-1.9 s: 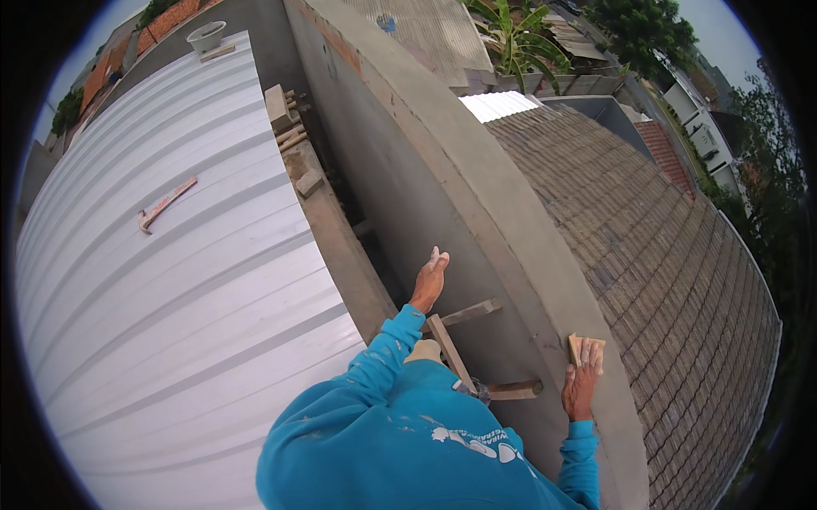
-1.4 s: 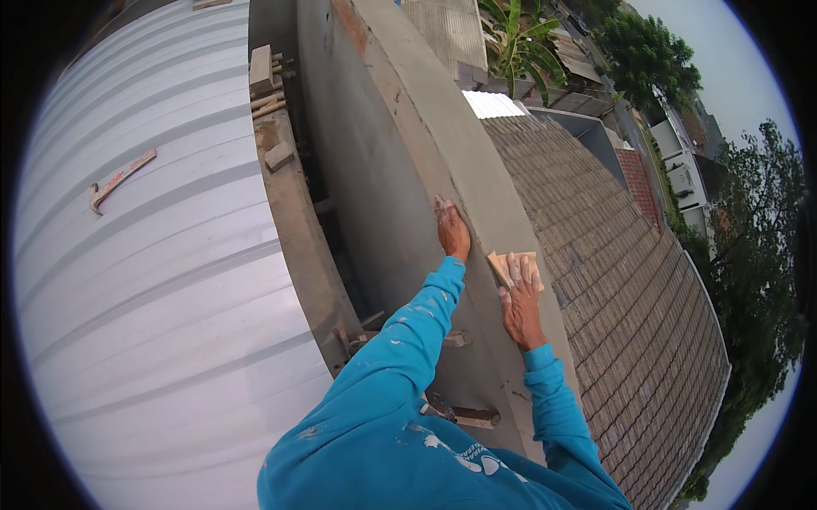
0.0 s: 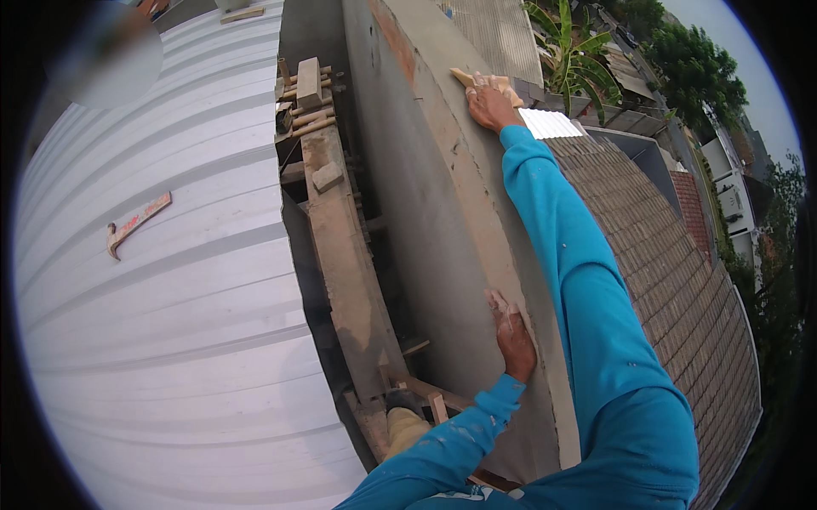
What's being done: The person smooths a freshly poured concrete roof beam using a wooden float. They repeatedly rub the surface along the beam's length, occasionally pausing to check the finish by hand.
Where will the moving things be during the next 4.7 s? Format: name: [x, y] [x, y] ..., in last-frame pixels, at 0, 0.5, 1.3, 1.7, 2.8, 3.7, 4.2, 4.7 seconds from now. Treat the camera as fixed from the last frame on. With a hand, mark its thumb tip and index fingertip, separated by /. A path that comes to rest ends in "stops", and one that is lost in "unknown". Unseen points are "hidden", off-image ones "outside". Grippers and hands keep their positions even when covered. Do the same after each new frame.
tan rectangular smoothing float: [488, 87] [472, 88] [506, 97] [494, 124] [514, 217] [539, 259] [583, 499] outside
right hand: [468, 90]/[474, 76] [457, 98]/[459, 80] [492, 108]/[494, 94] [484, 142]/[481, 122] [506, 253]/[492, 219] [522, 288]/[515, 256] [564, 509]/[576, 493] outside

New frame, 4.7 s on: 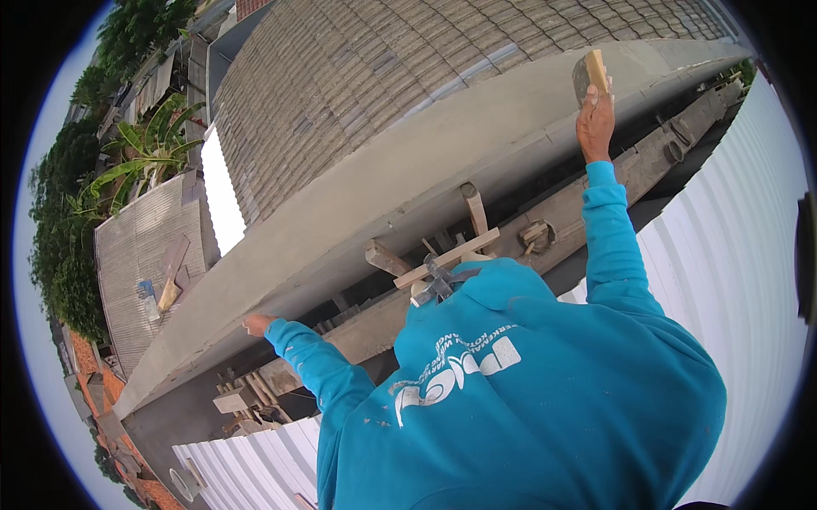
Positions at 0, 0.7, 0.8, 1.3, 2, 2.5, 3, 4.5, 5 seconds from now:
tan rectangular smoothing float: [592, 76] [625, 196] [623, 203] [608, 210] [588, 215] [587, 225] [562, 198] [542, 185] [544, 188]
left hand: [253, 318]/[252, 322] [401, 187]/[367, 153] [425, 189]/[397, 145] [439, 176]/[426, 131] [519, 155]/[523, 112] [445, 174]/[437, 124] [423, 199]/[405, 156] [392, 216]/[349, 193] unknown
right hand: [592, 89]/[601, 75] [642, 208]/[635, 195] [641, 216]/[635, 203] [625, 223]/[617, 209] [608, 222]/[596, 212] [604, 228]/[593, 222] [583, 198]/[572, 195] [562, 174]/[550, 174] [562, 176]/[551, 178]

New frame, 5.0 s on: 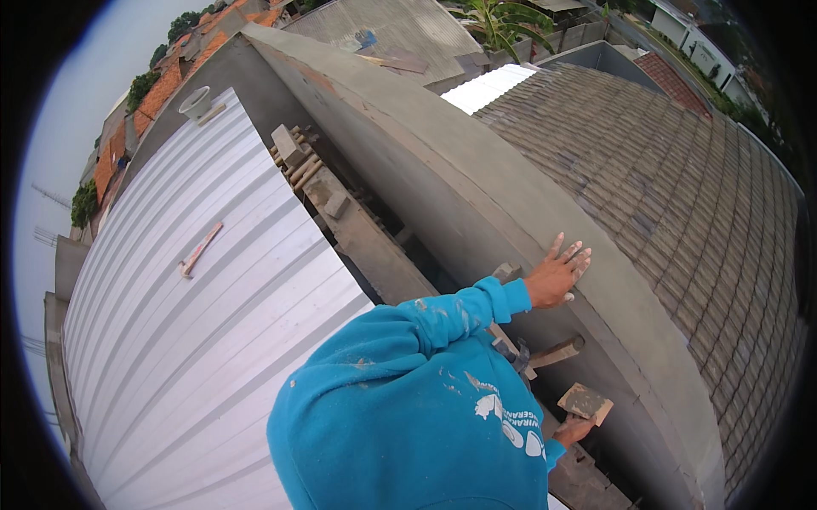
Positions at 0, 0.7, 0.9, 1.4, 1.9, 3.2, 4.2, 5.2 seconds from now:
tan rectangular smoothing float: [585, 404] [584, 407] [582, 407] [587, 417] [602, 427] [619, 294] [541, 189] [612, 278]
right hand: [599, 416]/[593, 408] [596, 418]/[591, 411] [596, 418]/[591, 411] [597, 431]/[591, 423] [609, 441]/[607, 433] [596, 290]/[610, 272] [519, 202]/[525, 181] [580, 266]/[593, 248]

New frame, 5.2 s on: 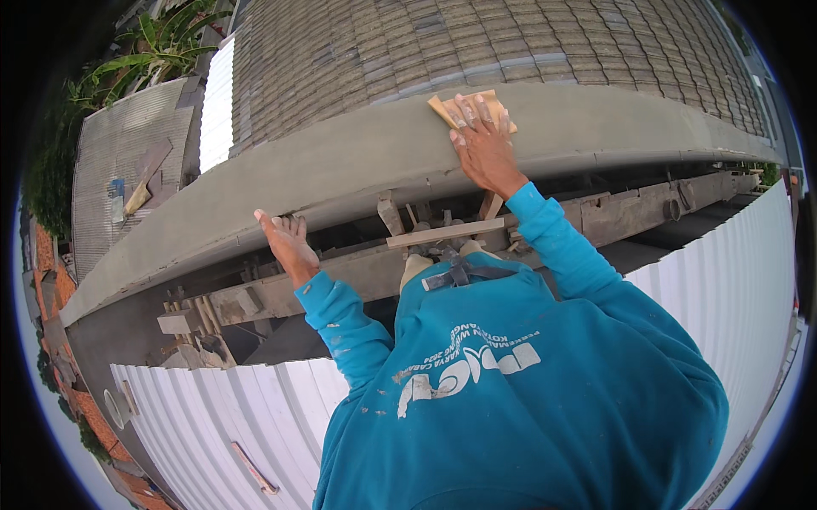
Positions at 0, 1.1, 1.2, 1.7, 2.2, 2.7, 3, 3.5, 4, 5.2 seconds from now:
tan rectangular smoothing float: [474, 113] [501, 146] [592, 127] [632, 118] [624, 104] [611, 102] [672, 137] [672, 126] [652, 124] [484, 135]
left hand: [255, 212]/[266, 216] [271, 202]/[272, 206] [286, 195]/[286, 201] [308, 176]/[305, 174] [291, 175]/[295, 169] [290, 180]/[295, 179] [289, 180]/[292, 180] [279, 190]/[281, 187] [291, 185]/[291, 182] [309, 174]/[298, 197]
right hand: [436, 139]/[427, 112] [522, 147]/[521, 124] [566, 127]/[569, 114] [604, 112]/[608, 103] [599, 106]/[603, 96] [595, 112]/[597, 96] [656, 126]/[661, 124] [655, 114]/[659, 111] [629, 120]/[632, 111] [482, 158]/[472, 133]

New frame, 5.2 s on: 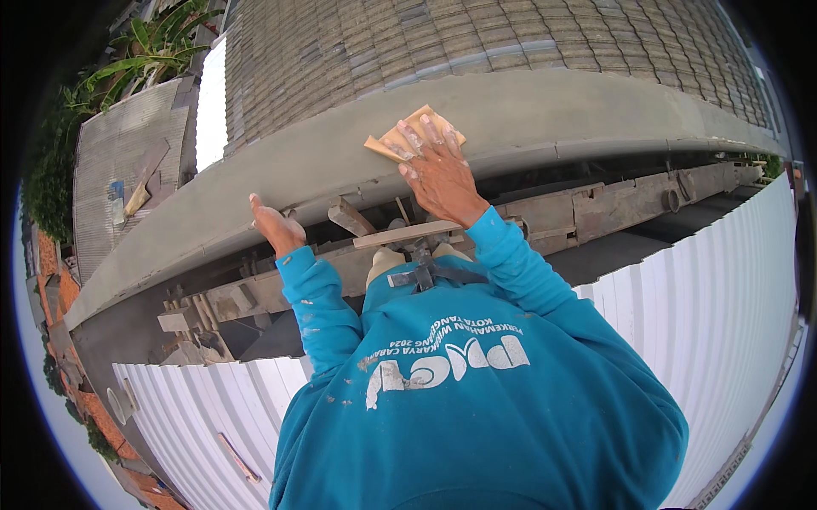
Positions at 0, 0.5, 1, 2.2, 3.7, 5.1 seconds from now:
tan rectangular smoothing float: [416, 136] [352, 168] [427, 146] [407, 139] [549, 117] [411, 141]
left hand: [254, 189]/[255, 208] [252, 193]/[261, 205] [240, 201]/[254, 204] [231, 216]/[260, 216] [227, 216]/[253, 219] [317, 289]/[309, 296]
right hand: [415, 161]/[403, 135] [362, 193]/[342, 171] [436, 167]/[434, 141] [396, 163]/[383, 138] [514, 132]/[515, 109] [420, 162]/[417, 137]

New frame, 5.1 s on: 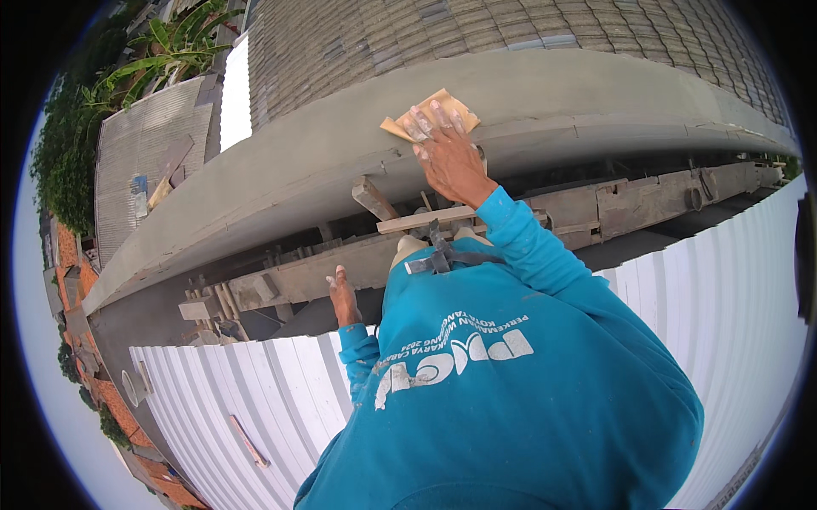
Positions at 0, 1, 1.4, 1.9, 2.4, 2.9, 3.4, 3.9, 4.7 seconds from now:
tan rectangular smoothing float: [431, 117] [516, 91] [287, 154] [213, 200] [481, 106] [211, 197] [203, 198] [181, 201] [311, 139]
left hand: [338, 267]/[330, 276] [273, 208]/[275, 209] [275, 192]/[276, 192] [276, 190]/[273, 195] [271, 192]/[267, 197] [283, 186]/[273, 192] [286, 188]/[276, 194] [290, 188]/[282, 191] [275, 201]/[273, 201]
right hand: [440, 137]/[437, 113] [523, 112]/[504, 90] [309, 167]/[285, 170] [231, 207]/[220, 210] [495, 131]/[467, 118] [227, 203]/[211, 209] [217, 206]/[205, 206] [195, 211]/[183, 211] [330, 160]/[305, 160]

